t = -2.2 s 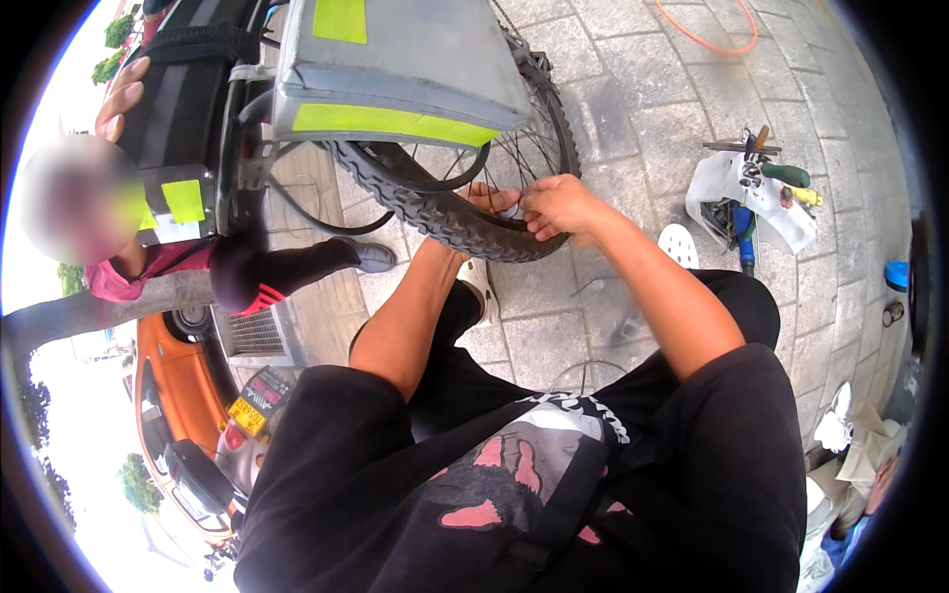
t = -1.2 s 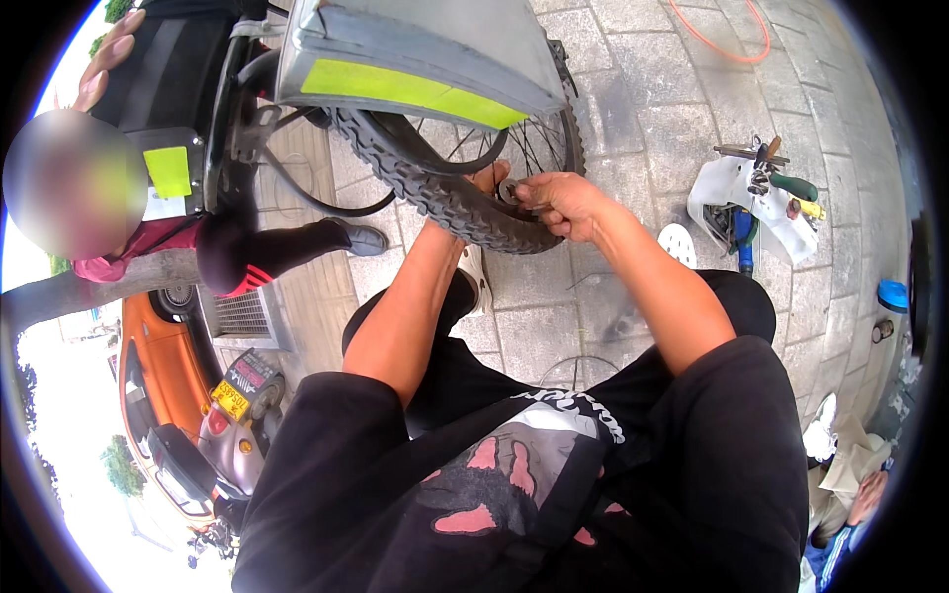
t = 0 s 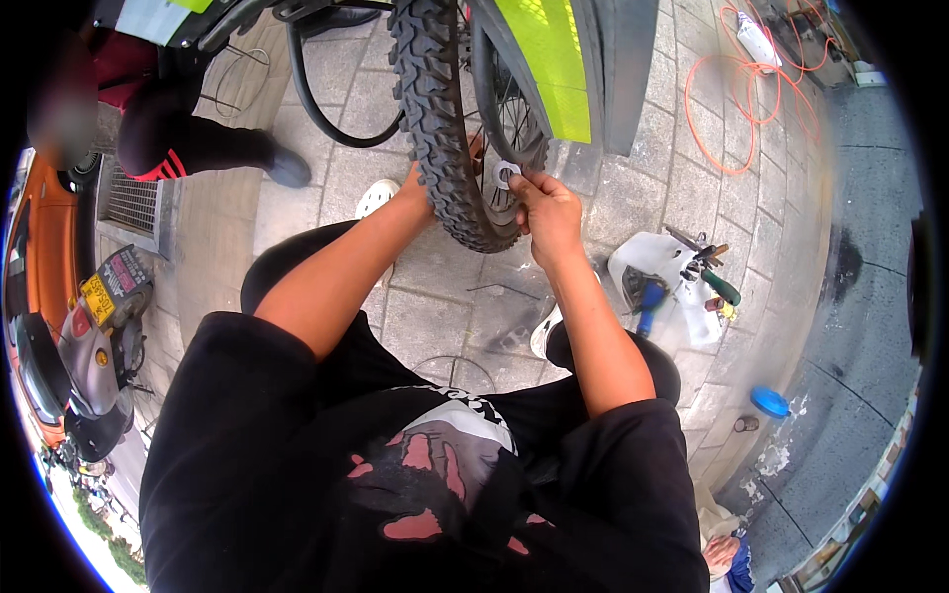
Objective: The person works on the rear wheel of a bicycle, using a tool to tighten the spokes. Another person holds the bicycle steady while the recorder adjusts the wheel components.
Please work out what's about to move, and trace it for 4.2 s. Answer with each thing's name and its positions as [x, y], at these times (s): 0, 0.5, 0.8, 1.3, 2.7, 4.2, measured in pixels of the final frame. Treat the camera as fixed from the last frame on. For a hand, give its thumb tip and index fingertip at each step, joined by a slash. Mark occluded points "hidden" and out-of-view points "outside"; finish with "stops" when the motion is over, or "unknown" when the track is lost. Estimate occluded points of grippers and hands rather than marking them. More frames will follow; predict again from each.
small round metal spoke wrench: [507, 175] [483, 195] [477, 190] [473, 191] [489, 198] [478, 188]
left hand: [479, 139]/[482, 161] [485, 173]/[484, 180] [478, 174]/[477, 180] [463, 160]/[463, 177] [496, 178]/[490, 192] [468, 162]/[480, 182]
right hand: [515, 179]/[512, 178] [491, 190]/[492, 199] [484, 180]/[487, 204] [483, 184]/[477, 199] [488, 192]/[491, 206] [478, 194]/[501, 191]

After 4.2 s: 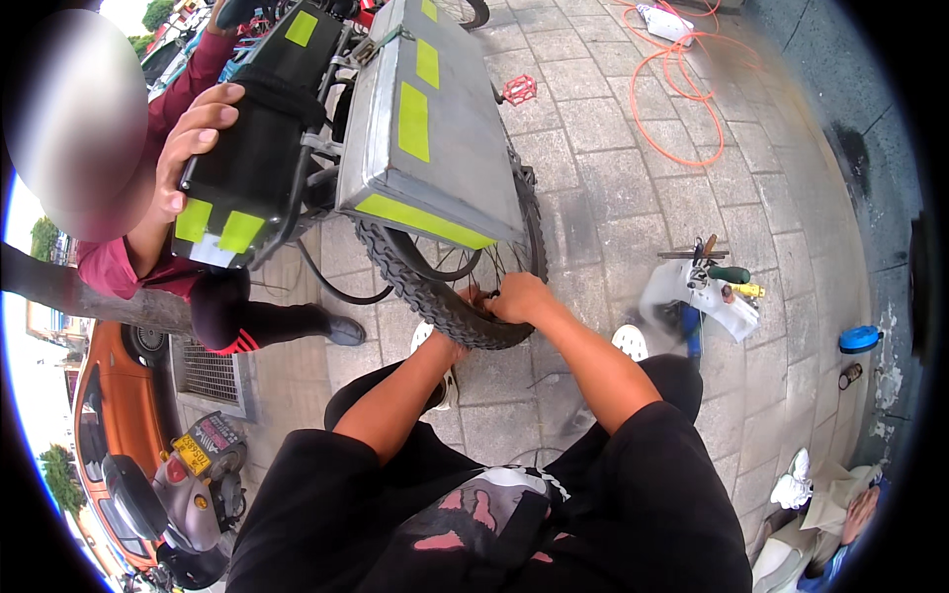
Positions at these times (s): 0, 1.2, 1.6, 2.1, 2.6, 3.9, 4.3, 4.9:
left hand: [472, 284]/[489, 295] [469, 279]/[487, 291] [461, 272]/[496, 291] [459, 267]/[496, 288] [451, 267]/[469, 282] [488, 290]/[493, 296] [468, 294]/[481, 297] [468, 282]/[483, 287]
right hand: [488, 306]/[509, 296] [493, 297]/[510, 312] [492, 298]/[502, 311] [486, 299]/[500, 299] [497, 293]/[508, 307] [502, 301]/[508, 311] [492, 305]/[499, 314] [481, 294]/[491, 300]

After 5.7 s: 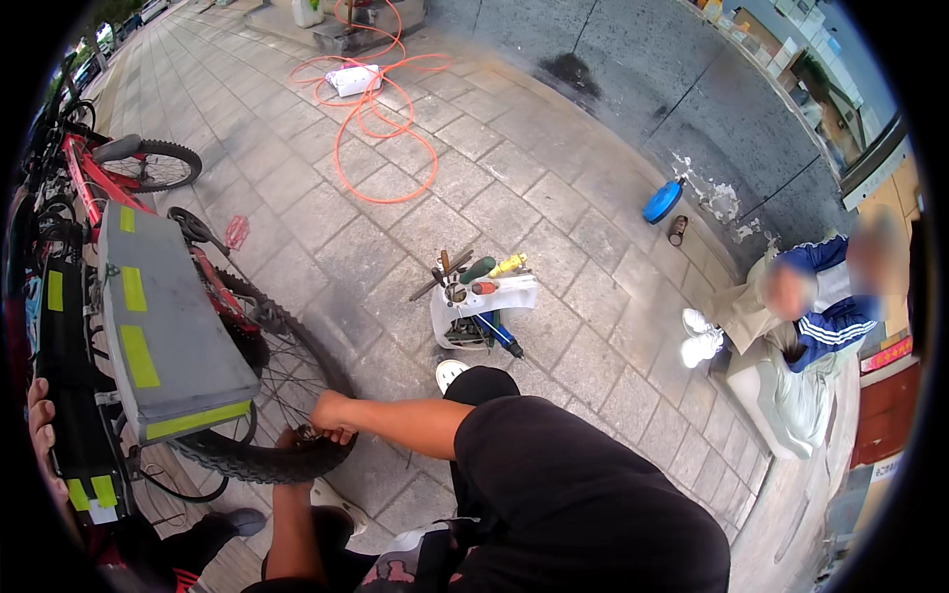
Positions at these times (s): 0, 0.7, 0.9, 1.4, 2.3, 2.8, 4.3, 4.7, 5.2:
left hand: [284, 428]/[309, 424] [281, 429]/[299, 429] [278, 434]/[290, 433] [295, 426]/[308, 428] [286, 431]/[297, 425] [288, 433]/[298, 429] [284, 430]/[299, 427] [287, 433]/[298, 425] [301, 435]/[309, 433]
right hand: [314, 430]/[321, 433] [300, 443]/[311, 429] [297, 447]/[303, 426] [299, 435]/[311, 437] [301, 439]/[308, 429] stops

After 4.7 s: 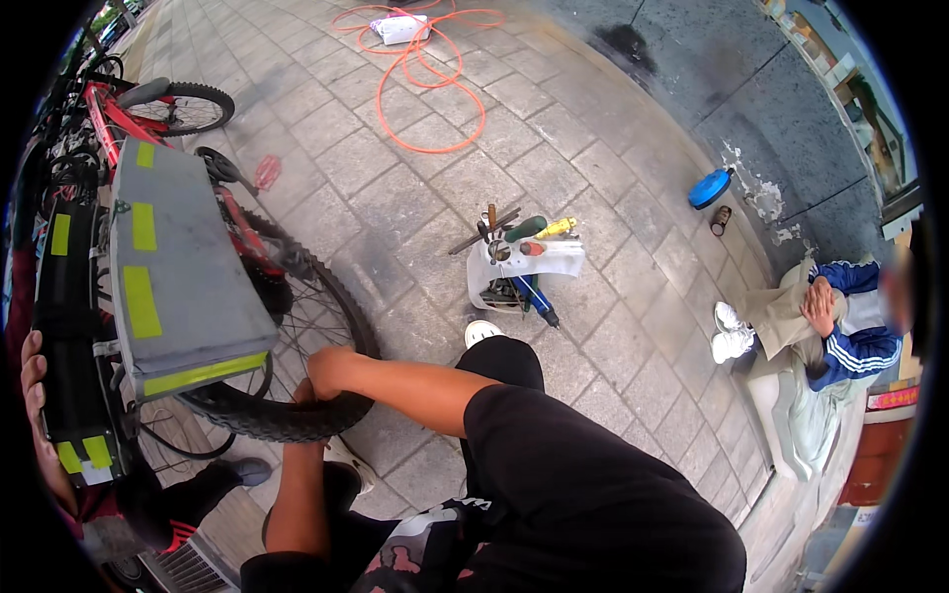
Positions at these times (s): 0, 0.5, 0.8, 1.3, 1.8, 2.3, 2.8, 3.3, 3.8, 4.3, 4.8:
left hand: [303, 384]/[317, 376] [319, 387]/[328, 385] [321, 387]/[327, 376] [330, 386]/[339, 385] [320, 385]/[326, 385] [325, 382]/[334, 381] [307, 369]/[321, 368] [295, 364]/[311, 372] [310, 375]/[322, 380] [308, 383]/[316, 383] [310, 384]/[319, 387]
right hand: [324, 395]/[326, 380] [321, 398]/[334, 381] [321, 392]/[343, 379] [327, 390]/[343, 376] [325, 386]/[343, 387] [326, 390]/[348, 384] [316, 369]/[328, 375] [322, 371]/[333, 378] [328, 381]/[348, 385] [330, 380]/[331, 377] [332, 379]/[330, 376]

